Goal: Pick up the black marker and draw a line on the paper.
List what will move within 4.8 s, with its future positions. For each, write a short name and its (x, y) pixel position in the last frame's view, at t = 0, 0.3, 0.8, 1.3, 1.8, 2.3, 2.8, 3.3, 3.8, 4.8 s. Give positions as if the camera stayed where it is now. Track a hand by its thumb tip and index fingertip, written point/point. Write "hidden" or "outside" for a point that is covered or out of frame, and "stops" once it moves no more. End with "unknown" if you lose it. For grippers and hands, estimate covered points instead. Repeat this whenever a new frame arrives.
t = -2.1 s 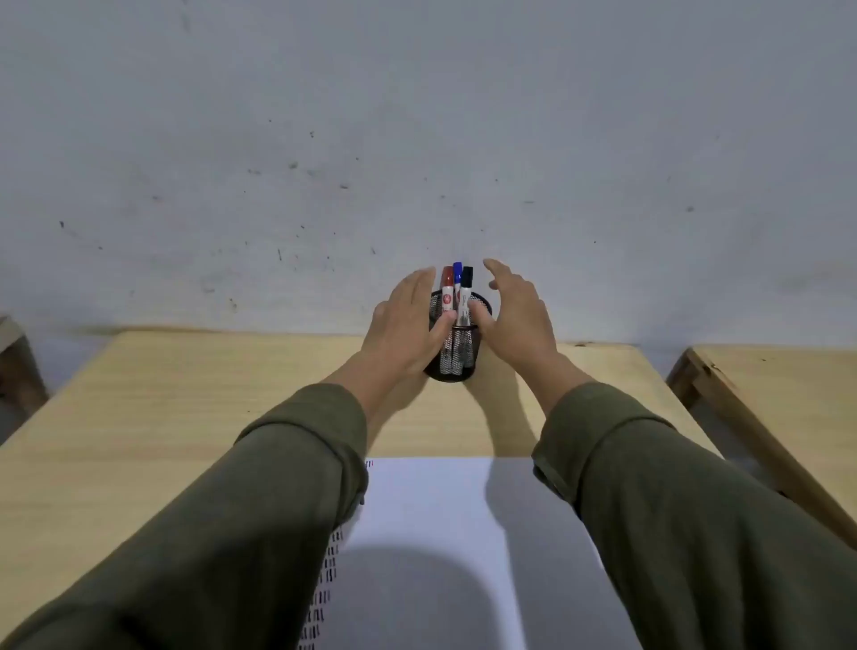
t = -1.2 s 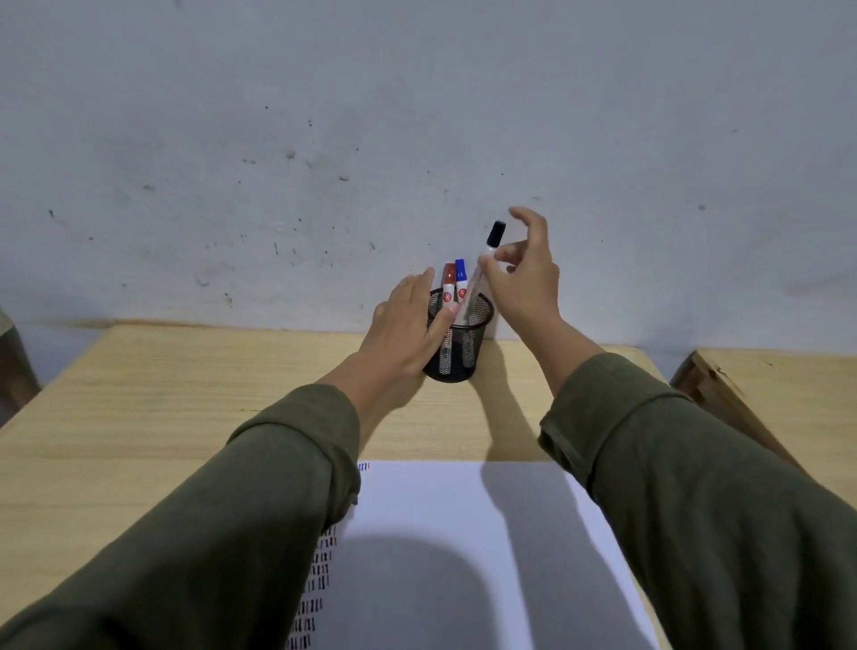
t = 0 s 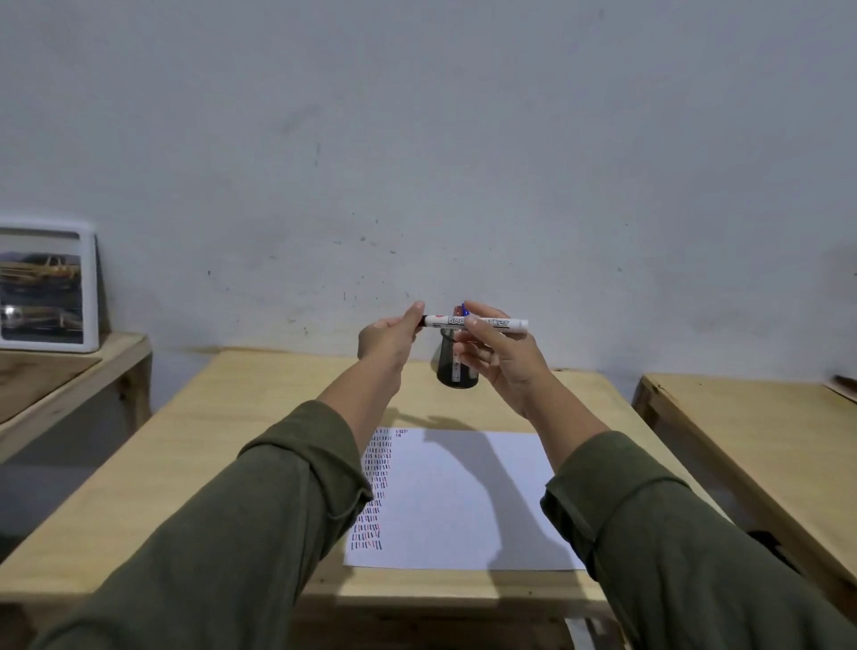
black whiteboard marker: (467, 323) (484, 329) (477, 335) (431, 355) (435, 365) (436, 393) (455, 413) (449, 408) (445, 411) (452, 410)
black marker cap: (422, 320) (431, 316) (428, 321) (381, 349) (327, 393) (339, 427) (338, 434) (338, 434) (338, 434) hidden
left hand: (425, 301)/(420, 321) (426, 309)/(437, 310) (418, 314)/(430, 310) (369, 341)/(384, 340) (316, 379)/(319, 380) (346, 429)/(342, 427) (394, 471)/(383, 445) (398, 479)/(380, 447) (398, 480)/(378, 447) (373, 447)/(356, 424)
right hand: (463, 321)/(458, 307) (464, 314)/(454, 312) (460, 322)/(450, 318) (407, 350)/(397, 348) (412, 362)/(401, 356) (411, 396)/(407, 387) (426, 414)/(426, 402) (424, 420)/(420, 413) (421, 419)/(415, 418) (428, 415)/(424, 408)

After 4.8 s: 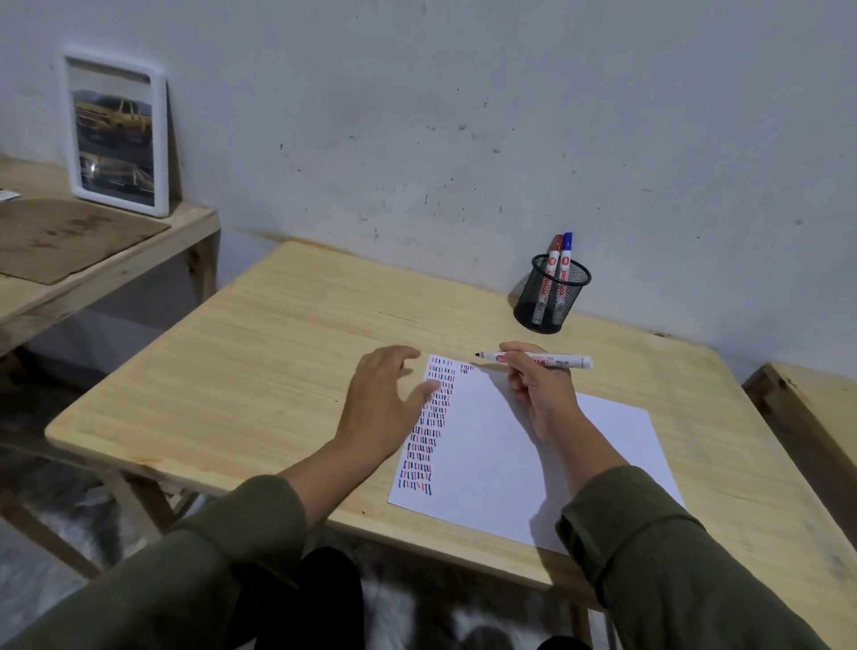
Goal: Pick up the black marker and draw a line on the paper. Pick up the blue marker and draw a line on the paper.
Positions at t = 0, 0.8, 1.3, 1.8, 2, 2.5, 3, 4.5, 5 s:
black whiteboard marker: (534, 359) (564, 299) (605, 269) (610, 273) (623, 271) (577, 280) (623, 232) (570, 271) (569, 272)
black marker cap: hidden (459, 275) (521, 251) (537, 251) (543, 247) (530, 237) (656, 184) (581, 246) (580, 245)
left hand: (436, 381)/(420, 351) (449, 262)/(451, 260) (511, 239)/(516, 241) (535, 231)/(533, 239) (536, 235)/(538, 236) (518, 225)/(511, 220) (573, 235)/(551, 223) (560, 269)/(544, 248) (560, 270)/(543, 251)
right hand: (503, 358)/(501, 349) (531, 285)/(515, 279) (566, 252)/(546, 250) (567, 254)/(545, 248) (582, 248)/(557, 243) (615, 259)/(563, 261) (611, 236)/(667, 174) (566, 263)/(566, 224) (560, 253)/(563, 231)

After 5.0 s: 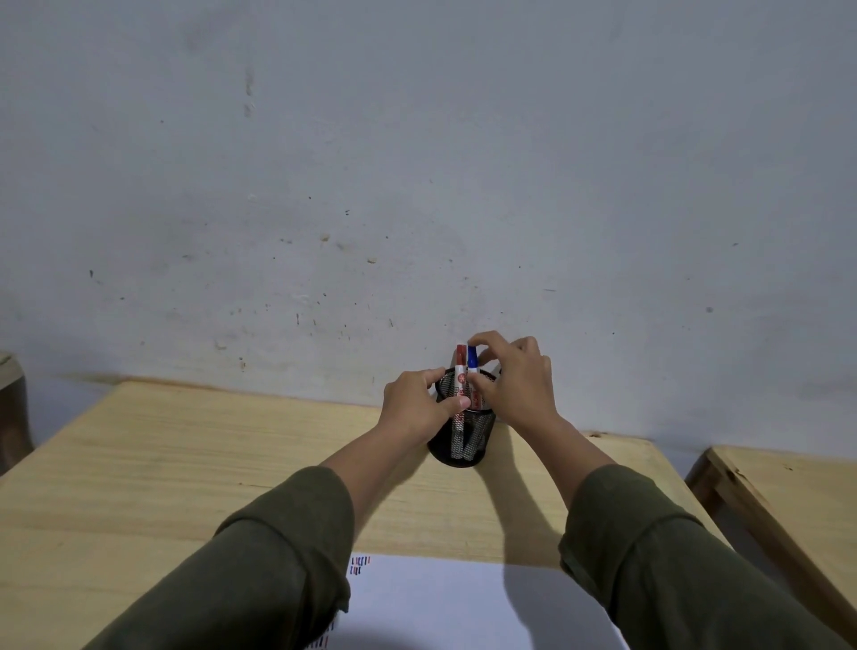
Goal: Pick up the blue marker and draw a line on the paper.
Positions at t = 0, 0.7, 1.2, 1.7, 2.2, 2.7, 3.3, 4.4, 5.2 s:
blue whiteboard marker: (473, 385) (486, 394) outside hidden hidden hidden outside outside outside
blue marker cap: (471, 357) (465, 298) (343, 394) (412, 426) (379, 436) (297, 447) (260, 543) (255, 584) (255, 584)
left hand: (468, 396)/(447, 367) (454, 297)/(461, 279) (375, 360)/(369, 384) (402, 414)/(430, 397) (376, 413)/(397, 412) (290, 415)/(299, 436) (259, 550)/(236, 502) outside/(262, 582) outside/(256, 578)
right hand: (467, 369)/(467, 342) (466, 323)/(496, 281) (475, 447)/(464, 409) (507, 441)/(474, 442) (450, 448)/(423, 452) (394, 487)/(361, 485) (372, 545)/(368, 531) (420, 549)/(415, 558) (415, 548)/(398, 559)

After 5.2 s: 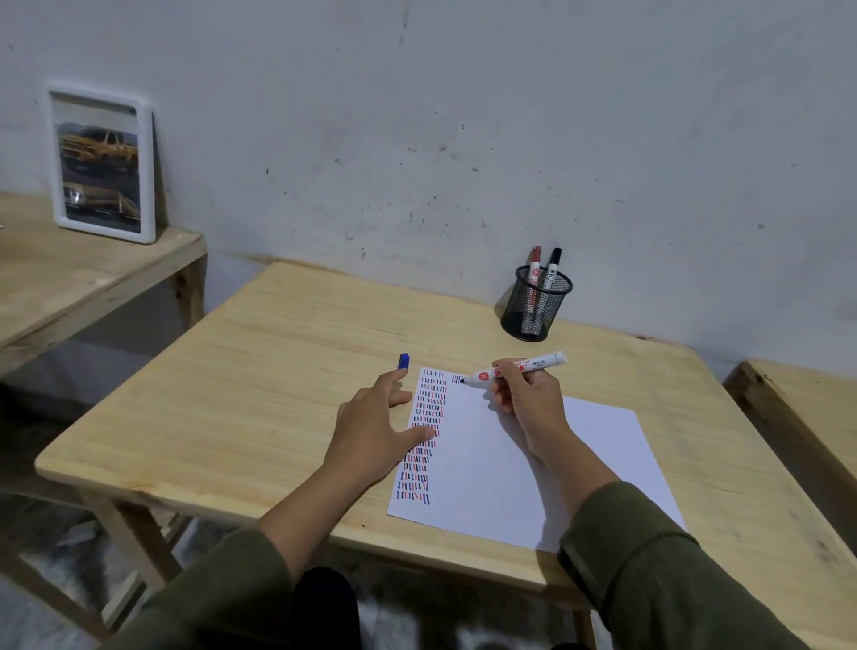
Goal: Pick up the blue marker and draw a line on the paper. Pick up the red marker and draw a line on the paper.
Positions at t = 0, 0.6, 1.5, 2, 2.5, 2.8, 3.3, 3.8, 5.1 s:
blue whiteboard marker: (513, 369) (512, 368) (529, 352) (552, 298) (576, 265) (585, 262) (577, 277) (606, 240) (566, 260)
blue marker cap: (403, 360) (403, 360) (404, 360) (445, 295) (499, 265) (507, 255) (513, 265) (602, 199) (570, 242)
left hand: (433, 424)/(400, 362) (434, 424)/(417, 387) (408, 364)/(410, 335) (436, 290)/(441, 285) (491, 261)/(496, 257) (500, 251)/(501, 245) (501, 260)/(501, 251) (540, 246)/(530, 238) (541, 279)/(530, 265)
right hand: (502, 363)/(489, 369) (499, 364)/(489, 370) (511, 345)/(502, 346) (522, 297)/(517, 294) (536, 266)/(532, 263) (539, 264)/(529, 254) (566, 273)/(533, 267) (588, 249)/(609, 226) (558, 272)/(570, 232)

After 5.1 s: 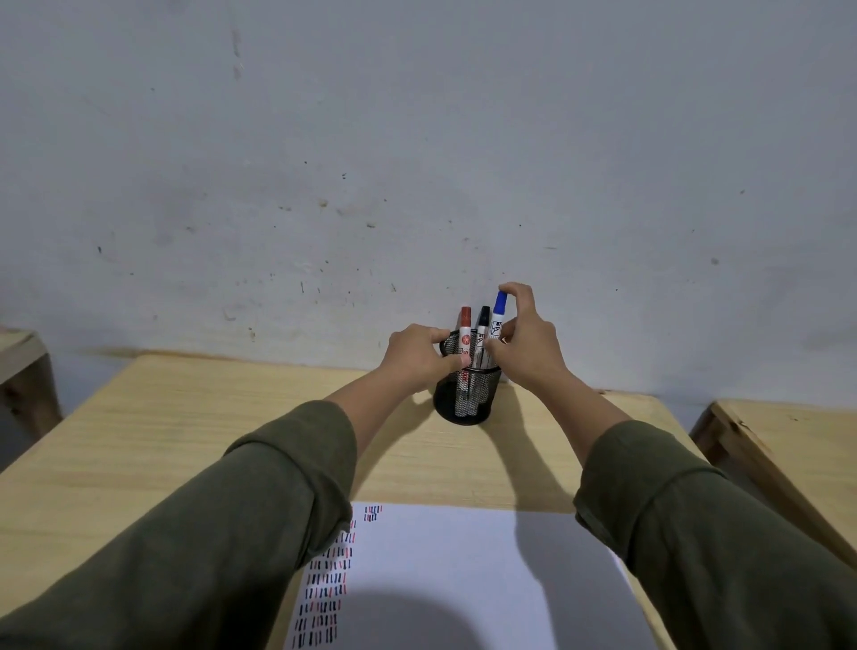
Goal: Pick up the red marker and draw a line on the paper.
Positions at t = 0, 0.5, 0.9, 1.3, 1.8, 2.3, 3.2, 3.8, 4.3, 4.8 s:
blue whiteboard marker: (493, 340) (480, 364) stops
blue marker cap: (499, 303) (488, 318) stops
red whiteboard marker: (463, 355) (463, 355) (461, 353) (472, 340) (512, 403) outside outside outside (417, 643) (432, 605)
red marker cap: (465, 316) (465, 316) (469, 316) (487, 307) (469, 297) (434, 335) (352, 421) (271, 498) (276, 513) (267, 534)
left hand: (469, 355)/(457, 334) (470, 356)/(457, 334) (468, 356)/(456, 335) (466, 344)/(444, 319) (468, 281)/(482, 269) (448, 367)/(444, 380) (345, 384)/(361, 414) (285, 508)/(238, 451) (285, 528)/(236, 464) (319, 625)/(282, 536)
right hand: (491, 340)/(499, 289) (486, 329)/(479, 291) (474, 329)/(472, 302) (477, 322)/(497, 292) (475, 313)/(488, 301) (515, 397)/(473, 404) (451, 451)/(413, 459) (416, 484)/(393, 485) (413, 496)/(401, 480) (420, 501)/(414, 507)

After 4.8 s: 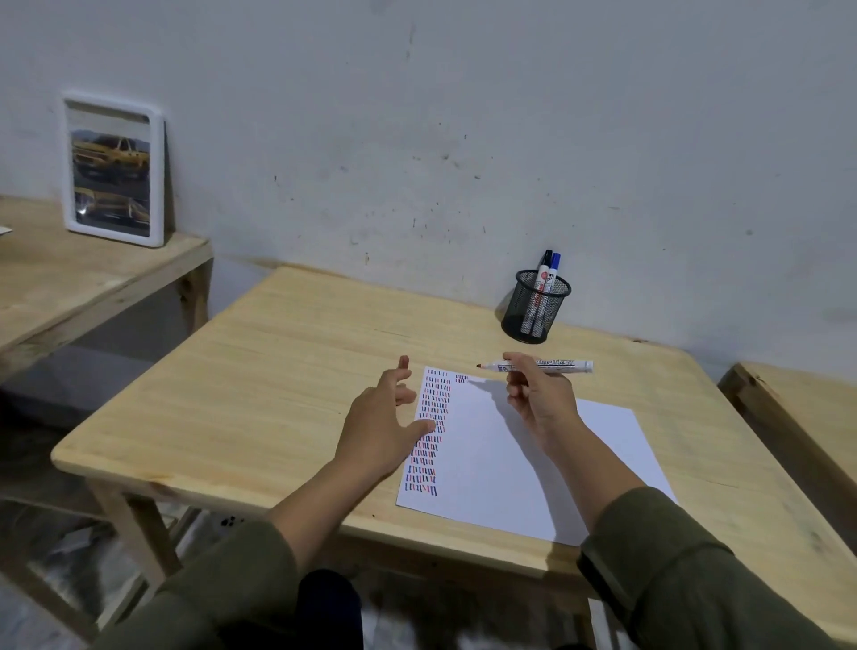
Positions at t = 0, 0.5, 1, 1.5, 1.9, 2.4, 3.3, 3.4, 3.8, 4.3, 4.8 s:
red whiteboard marker: (536, 366) (520, 370) (518, 370) (520, 371) (529, 361) (533, 336) (580, 294) (582, 292) (594, 300) (573, 296) (580, 262)
red marker cap: (403, 362) (403, 362) (403, 362) (403, 362) (403, 362) (438, 337) (526, 279) (529, 275) (537, 279) (540, 255) (606, 217)
left hand: (435, 420)/(409, 369) (433, 415)/(418, 382) (433, 415)/(418, 381) (433, 414)/(418, 382) (410, 371)/(406, 346) (434, 330)/(438, 325) (517, 269)/(520, 280) (521, 266)/(523, 278) (526, 276)/(530, 273) (527, 256)/(534, 252) (545, 260)/(529, 246)
right hand: (506, 358)/(502, 359) (499, 368)/(491, 376) (495, 368)/(489, 375) (498, 368)/(491, 375) (504, 355)/(499, 362) (506, 330)/(499, 325) (547, 282)/(536, 275) (548, 280)/(536, 271) (559, 282)/(545, 273) (586, 263)/(549, 260) (579, 251)/(618, 210)

